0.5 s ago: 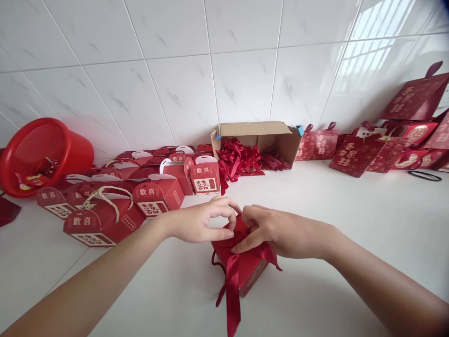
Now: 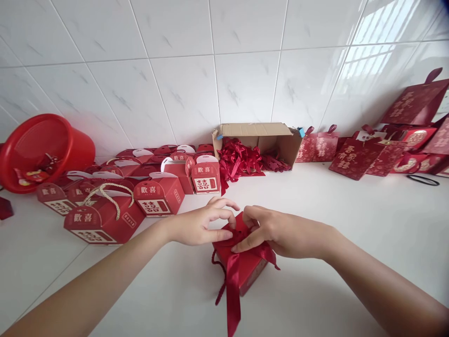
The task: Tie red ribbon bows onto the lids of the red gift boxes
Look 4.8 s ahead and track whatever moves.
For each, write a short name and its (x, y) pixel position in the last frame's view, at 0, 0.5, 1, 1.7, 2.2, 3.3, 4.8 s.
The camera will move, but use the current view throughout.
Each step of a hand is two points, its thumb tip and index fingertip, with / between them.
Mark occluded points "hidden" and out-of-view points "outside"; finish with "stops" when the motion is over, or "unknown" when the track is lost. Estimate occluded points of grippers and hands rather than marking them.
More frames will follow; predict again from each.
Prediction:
red gift box with cord handles: (243, 260) (242, 260) (243, 259) (242, 257) (242, 258) (240, 257) (232, 262)
red satin ribbon bow: (243, 251) (241, 247) (242, 236) (241, 239) (241, 236) (237, 243) (225, 243)
left hand: (233, 236)/(230, 236) (233, 226)/(225, 232) (243, 229)/(235, 231) (242, 234)/(222, 236) (240, 237)/(236, 233) (244, 243)/(236, 235) (211, 201)/(211, 232)
right hand: (266, 236)/(231, 254) (259, 242)/(232, 255) (256, 223)/(255, 221) (257, 217)/(265, 210) (251, 228)/(249, 222) (252, 228)/(264, 232) (228, 233)/(228, 235)

